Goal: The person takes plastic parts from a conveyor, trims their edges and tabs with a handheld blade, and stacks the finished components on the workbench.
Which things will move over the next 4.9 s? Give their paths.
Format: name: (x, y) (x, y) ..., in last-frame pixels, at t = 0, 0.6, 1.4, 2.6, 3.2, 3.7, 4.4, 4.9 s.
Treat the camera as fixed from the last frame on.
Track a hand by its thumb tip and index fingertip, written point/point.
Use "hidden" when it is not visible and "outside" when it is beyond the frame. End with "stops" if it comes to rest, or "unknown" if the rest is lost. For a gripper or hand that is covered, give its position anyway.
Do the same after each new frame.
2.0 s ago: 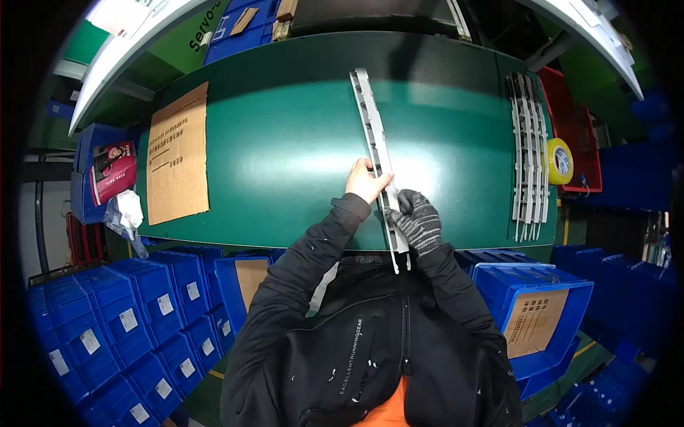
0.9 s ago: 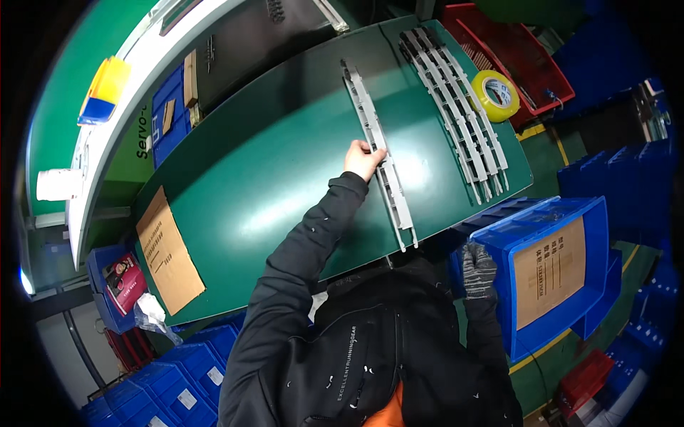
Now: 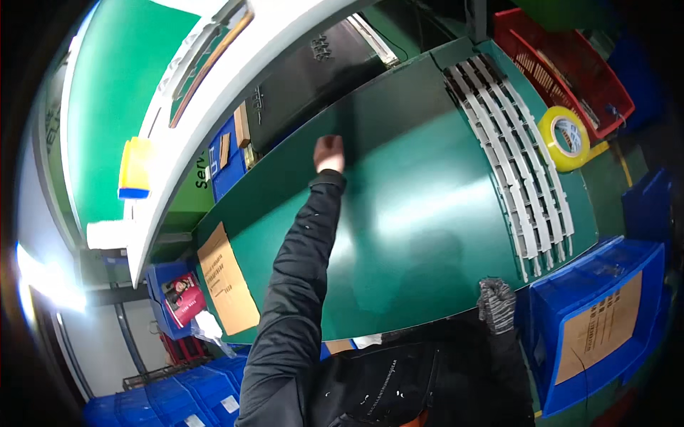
gray ribbed plastic rail: (259, 104) (262, 94) (322, 71) (304, 311) (256, 418) (262, 416) (259, 420) (252, 418)
gray ribbed plastic rail: (321, 48) (321, 48) (334, 68) (362, 260) stops
small handheld trimming blade: hidden hidden hidden (406, 284) (386, 285) (379, 307) (376, 333) (390, 319)
left hand: (337, 137)/(333, 138) (265, 128)/(262, 114) (332, 94)/(329, 90) (346, 288)/(342, 279) (345, 342)/(367, 323) (347, 349)/(362, 331) (349, 346)/(365, 326) (345, 346)/(365, 325)
right hand: (484, 287)/(482, 286) (486, 295)/(485, 298) (485, 293)/(483, 297) (405, 296)/(402, 297) (365, 303)/(364, 298) (388, 316)/(386, 311) (385, 339)/(388, 332) (393, 328)/(399, 321)

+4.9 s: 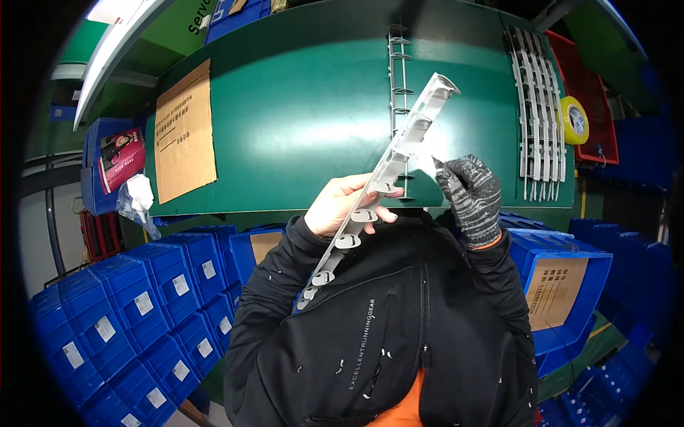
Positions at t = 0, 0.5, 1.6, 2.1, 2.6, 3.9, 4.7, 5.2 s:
gray ribbed plastic rail: (377, 184) (435, 168) (422, 156) (425, 166) (418, 169) (401, 166) (413, 144) (420, 134)
small handheld trimming blade: (438, 164) (479, 110) (443, 160) (439, 144) (447, 155) (438, 158) (436, 157) (463, 115)
left hand: (374, 187)/(389, 177) (369, 212)/(385, 192) (376, 192)/(385, 194) (380, 198)/(385, 187) (379, 202)/(384, 195) (378, 202)/(382, 197) (388, 193)/(385, 181) (369, 177)/(381, 178)
right hand: (441, 174)/(446, 170) (503, 111)/(480, 110) (452, 161)/(446, 168) (443, 157)/(439, 149) (452, 158)/(447, 156) (447, 165)/(438, 171) (429, 171)/(429, 168) (465, 128)/(456, 125)

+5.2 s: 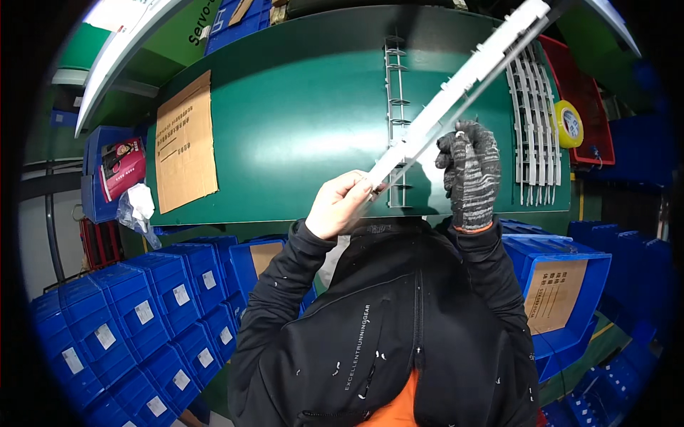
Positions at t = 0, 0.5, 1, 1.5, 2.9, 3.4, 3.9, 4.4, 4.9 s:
gray ribbed plastic rail: (417, 144) (401, 130) (408, 156) (385, 138) (353, 122) (360, 114) stops
gray ribbed plastic rail: (397, 117) (397, 117) (397, 117) (397, 117) (395, 117) (363, 118) (230, 174) (342, 221) (339, 221)
small handheld trimming blade: (458, 125) (393, 174) (437, 141) (415, 114) (388, 141) (386, 149) (382, 160) (378, 176) (381, 178)
left hand: (368, 187)/(380, 188) (370, 174)/(379, 181) (367, 178)/(375, 190) (359, 175)/(370, 165) (345, 166)/(351, 160) (288, 105)/(292, 99) (142, 86)/(161, 82) (370, 156)/(375, 163) (373, 159)/(379, 171)
right hand: (460, 137)/(451, 135) (399, 182)/(400, 176) (430, 155)/(423, 161) (414, 126)/(412, 119) (386, 156)/(401, 138) (390, 181)/(390, 166) (438, 152)/(421, 150) (386, 189)/(388, 184) (391, 191)/(395, 188)

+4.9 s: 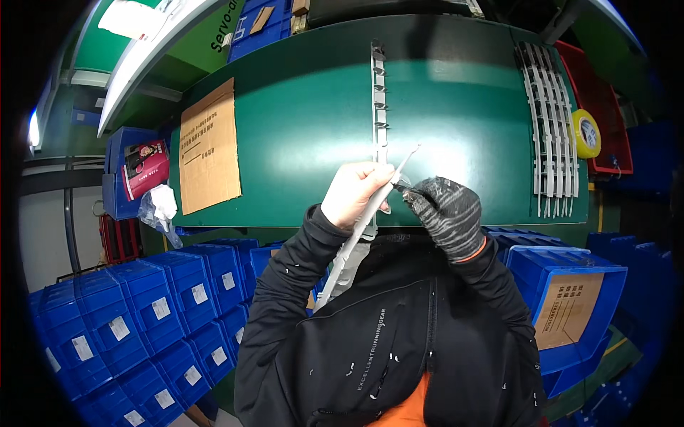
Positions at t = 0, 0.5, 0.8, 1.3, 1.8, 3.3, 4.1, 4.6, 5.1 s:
gray ribbed plastic rail: (358, 230) (361, 235) (363, 240) (364, 241) (369, 230) (371, 228) (367, 229) (369, 229) (377, 235)
small handheld trimming blade: (400, 188) (408, 186) (406, 183) (408, 182) (407, 188) (413, 182) (407, 184) (417, 182) (415, 179)

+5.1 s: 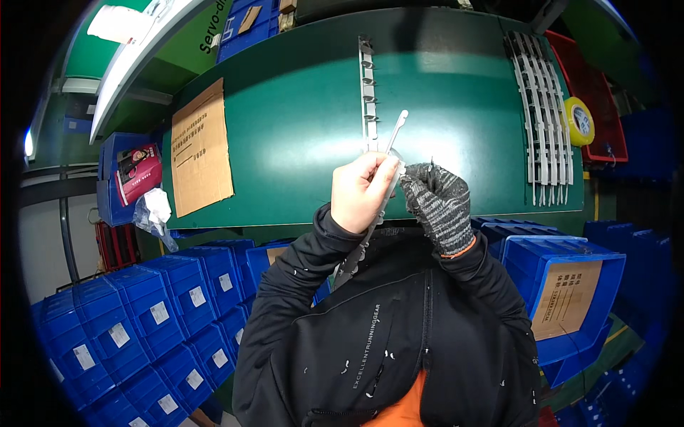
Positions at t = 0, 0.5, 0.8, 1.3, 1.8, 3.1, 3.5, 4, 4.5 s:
gray ribbed plastic rail: (369, 228) (366, 224) (354, 215) (201, 158) (373, 159) (366, 193) (370, 189) (383, 181) (380, 184)
small handheld trimming blade: (405, 170) (402, 169) (396, 175) (459, 152) hidden (416, 160) (425, 162) (412, 151) (444, 138)
left hand: (393, 163)/(395, 166) (388, 157)/(391, 163) (368, 152)/(376, 160) (110, 255)/(128, 264) (221, 194)/(246, 207) (369, 152)/(400, 162) (369, 147)/(380, 156) (385, 158)/(379, 177) (386, 161)/(379, 178)
right hand: (406, 182)/(403, 180) (404, 182)/(407, 171) (402, 184)/(398, 177) (440, 157)/(432, 164) (467, 128)/(463, 131) (424, 172)/(431, 170) (437, 172)/(431, 175) (425, 164)/(424, 159) (437, 159)/(428, 163)

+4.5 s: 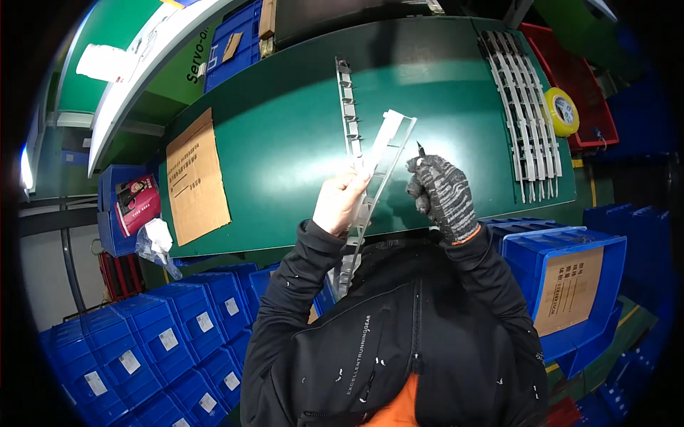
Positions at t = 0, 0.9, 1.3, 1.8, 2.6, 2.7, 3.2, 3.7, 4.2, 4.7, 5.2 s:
gray ribbed plastic rail: (352, 136) (352, 136) (352, 136) (352, 136) (356, 145) (364, 147) (383, 163) (330, 115) (325, 135) (228, 166) (233, 135)
gray ribbed plastic rail: (366, 201) (387, 156) (394, 150) (399, 149) (411, 147) (410, 146) (408, 165) (444, 130) (433, 129) (402, 126) (325, 127)
small handheld trimming blade: (421, 151) (402, 169) (392, 185) (394, 200) (421, 163) (424, 159) (432, 178) (461, 161) (451, 156) hidden hidden
left hand: (370, 178)/(365, 195) (345, 193)/(349, 214) (365, 183)/(369, 200) (376, 191)/(370, 192) (355, 185)/(348, 170) (365, 186)/(366, 173) (379, 195)/(385, 184) (342, 187)/(338, 168) (320, 193)/(317, 182) (270, 238)/(262, 226) (277, 220)/(267, 207)
right hand: (416, 171)/(408, 176) (415, 178)/(408, 175) (404, 196)/(403, 191) (398, 206)/(396, 224) (420, 178)/(423, 169) (423, 174)/(418, 169) (425, 196)/(414, 191) (450, 181)/(449, 171) (451, 172)/(452, 162) (407, 132)/(410, 123) (396, 170)/(390, 159)

